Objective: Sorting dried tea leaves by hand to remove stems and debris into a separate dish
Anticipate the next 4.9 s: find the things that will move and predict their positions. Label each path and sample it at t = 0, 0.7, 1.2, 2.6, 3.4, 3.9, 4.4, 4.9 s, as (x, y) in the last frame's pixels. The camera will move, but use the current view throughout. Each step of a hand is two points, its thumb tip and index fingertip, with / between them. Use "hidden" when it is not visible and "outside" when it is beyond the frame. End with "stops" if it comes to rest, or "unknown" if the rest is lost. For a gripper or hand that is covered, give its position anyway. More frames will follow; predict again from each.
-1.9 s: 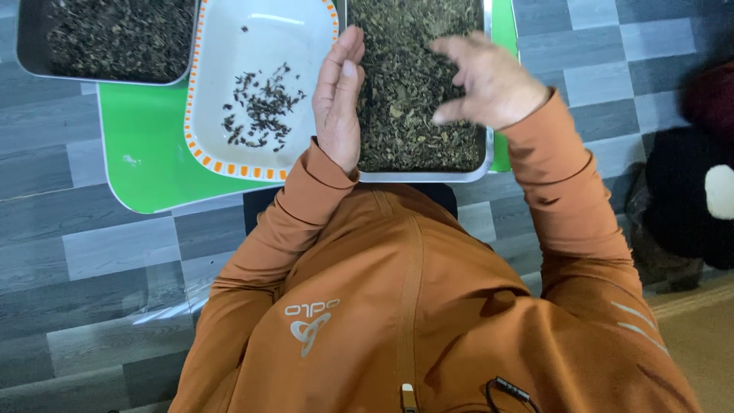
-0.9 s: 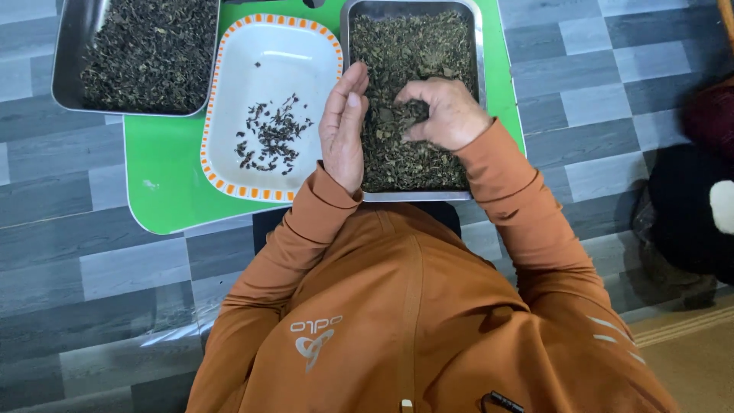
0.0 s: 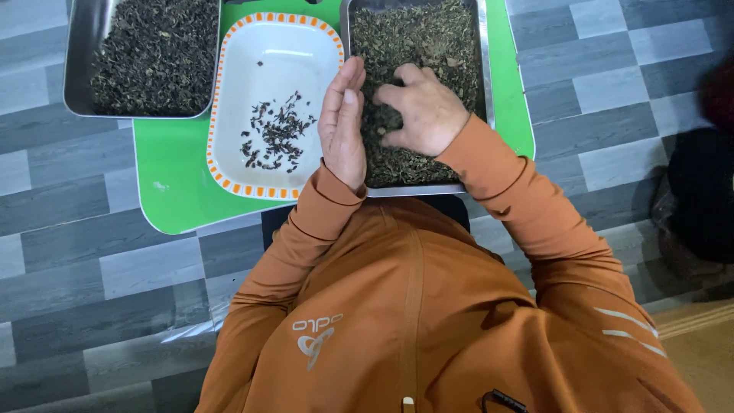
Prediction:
handful of dried tea leaves: (388, 116) (423, 74) (398, 110) (402, 110) (404, 113) (397, 112) (403, 122) (421, 116)
left hand: (351, 96)/(351, 64) (386, 66)/(416, 63) (368, 76)/(407, 60) (374, 75)/(419, 57) (379, 76)/(423, 56) (384, 80)/(419, 65) (385, 78)/(420, 75) (386, 78)/(432, 69)
right hand: (386, 145)/(379, 102) (411, 90)/(404, 79) (429, 96)/(431, 85) (420, 111)/(412, 95) (422, 115)/(413, 105) (406, 108)/(400, 114) (403, 101)/(402, 111) (431, 75)/(427, 79)

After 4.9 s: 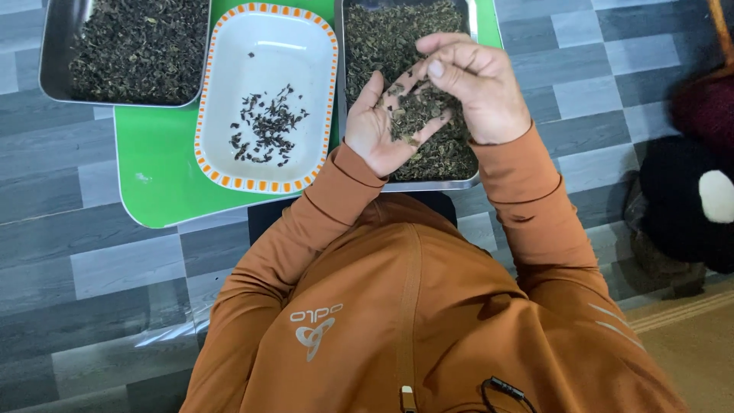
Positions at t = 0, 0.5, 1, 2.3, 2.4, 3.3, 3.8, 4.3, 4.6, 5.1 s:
handful of dried tea leaves: (414, 110) (401, 120) (401, 110) (403, 99) (402, 95) (400, 101) (395, 102) (393, 109) (391, 102) (398, 102)
left hand: (380, 72)/(427, 64) (381, 74)/(400, 70) (371, 66)/(419, 54) (369, 64)/(416, 47) (368, 65)/(415, 47) (367, 67)/(415, 50) (367, 66)/(416, 49) (367, 65)/(417, 51) (367, 63)/(418, 48) (373, 67)/(417, 48)
right hand: (427, 68)/(423, 72) (329, 44)/(327, 50) (420, 105)/(418, 108) (457, 94)/(449, 92) (455, 97)/(447, 92) (434, 118)/(424, 108) (434, 107)/(428, 78) (414, 119)/(405, 91) (394, 147)/(384, 132) (442, 105)/(439, 94)

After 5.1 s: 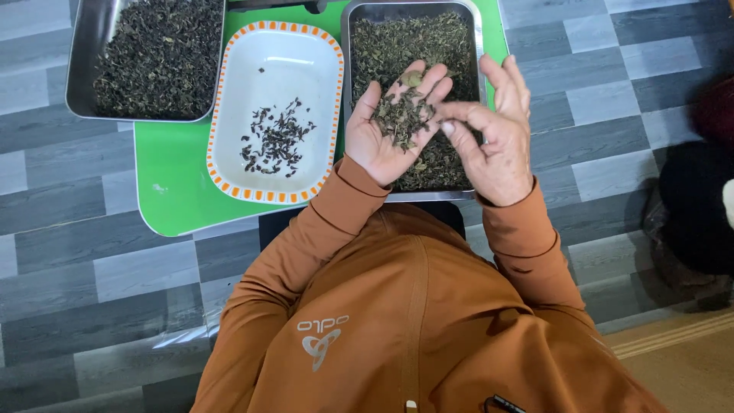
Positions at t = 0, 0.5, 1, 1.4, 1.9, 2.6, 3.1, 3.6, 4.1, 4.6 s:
left hand: (377, 82)/(420, 63) (375, 81)/(421, 60) (368, 83)/(411, 58) (369, 82)/(412, 60) (374, 82)/(415, 62) (369, 81)/(412, 62) (370, 82)/(411, 63) (371, 81)/(407, 74) (371, 81)/(410, 64) (366, 79)/(410, 56)
right hand: (444, 119)/(440, 109) (422, 133)/(411, 132) (439, 115)/(426, 122) (415, 115)/(417, 110) (429, 81)/(424, 89) (415, 124)/(412, 122) (414, 127)/(417, 126) (412, 115)/(419, 127) (418, 117)/(417, 124) (415, 129)/(410, 126)

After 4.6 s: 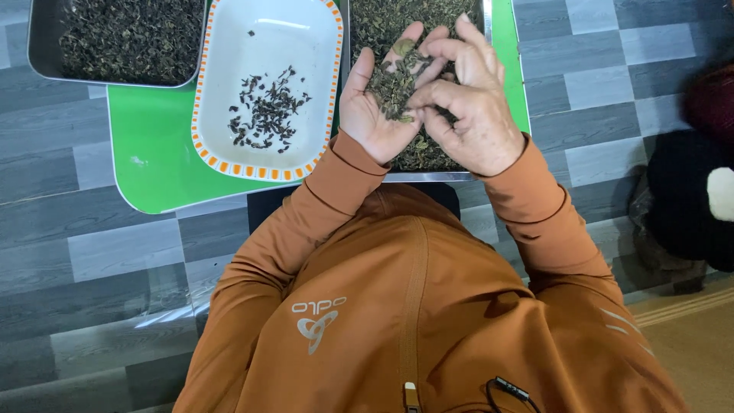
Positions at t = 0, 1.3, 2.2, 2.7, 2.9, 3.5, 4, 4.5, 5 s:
handful of dried tea leaves: (395, 86) (394, 88) (397, 90) (395, 111) (400, 84) stops
left hand: (369, 48)/(417, 24) (376, 47)/(423, 30) (379, 47)/(422, 38) (378, 46)/(413, 43) (377, 48)/(408, 45) (374, 47)/(423, 29) stops
right hand: (421, 105)/(417, 102) (405, 98)/(423, 113) (419, 67)/(422, 69) (349, 46)/(354, 54) (411, 88)/(398, 104) (424, 103)/(427, 99) (425, 98)/(422, 109) (408, 113)/(397, 115) (438, 96)/(428, 89)

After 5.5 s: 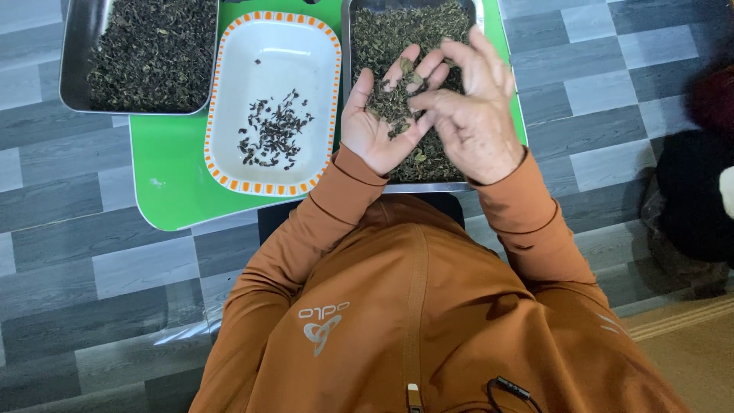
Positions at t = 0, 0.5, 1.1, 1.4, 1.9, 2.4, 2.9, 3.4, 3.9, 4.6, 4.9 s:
left hand: (369, 69)/(413, 48) (368, 69)/(413, 46) (365, 67)/(412, 45) (366, 67)/(413, 45) (366, 66)/(414, 45) (370, 67)/(419, 55) (373, 67)/(421, 50) (374, 71)/(408, 83) (375, 69)/(422, 52) (370, 67)/(415, 51) (364, 61)/(409, 39)
right hand: (428, 104)/(411, 104) (429, 109)/(429, 106) (418, 124)/(418, 106) (415, 124)/(419, 113) (418, 123)/(420, 111) (422, 112)/(400, 107) (417, 107)/(406, 111) (403, 108)/(396, 106) (417, 89)/(423, 86) (390, 133)/(382, 114) (478, 87)/(467, 55)

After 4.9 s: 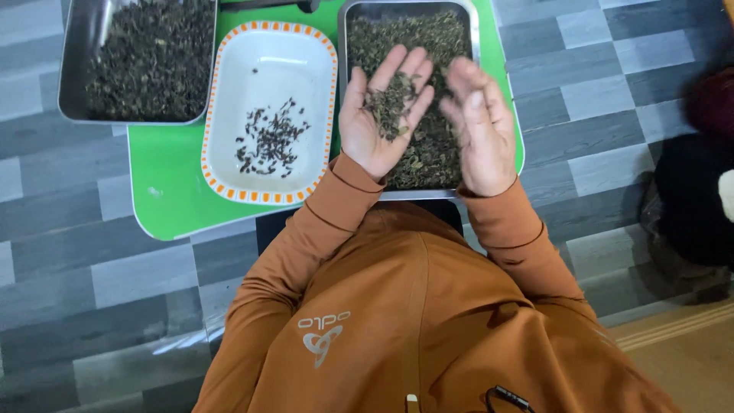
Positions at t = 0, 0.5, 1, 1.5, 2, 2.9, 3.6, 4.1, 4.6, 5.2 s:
left hand: (360, 68)/(405, 46) (398, 51)/(421, 6) (393, 114)/(396, 80) (378, 116)/(371, 75) (365, 115)/(352, 75) (347, 124)/(333, 81) (331, 126)/(310, 82) (336, 128)/(318, 83) (343, 131)/(329, 88) (341, 134)/(331, 94)
right hand: (473, 94)/(462, 62) (456, 137)/(461, 100) (415, 120)/(409, 109) (442, 84)/(440, 49) (392, 156)/(373, 73) (388, 95)/(384, 65) (386, 123)/(369, 88) (405, 103)/(397, 56) (408, 131)/(397, 97) (366, 155)/(364, 105)

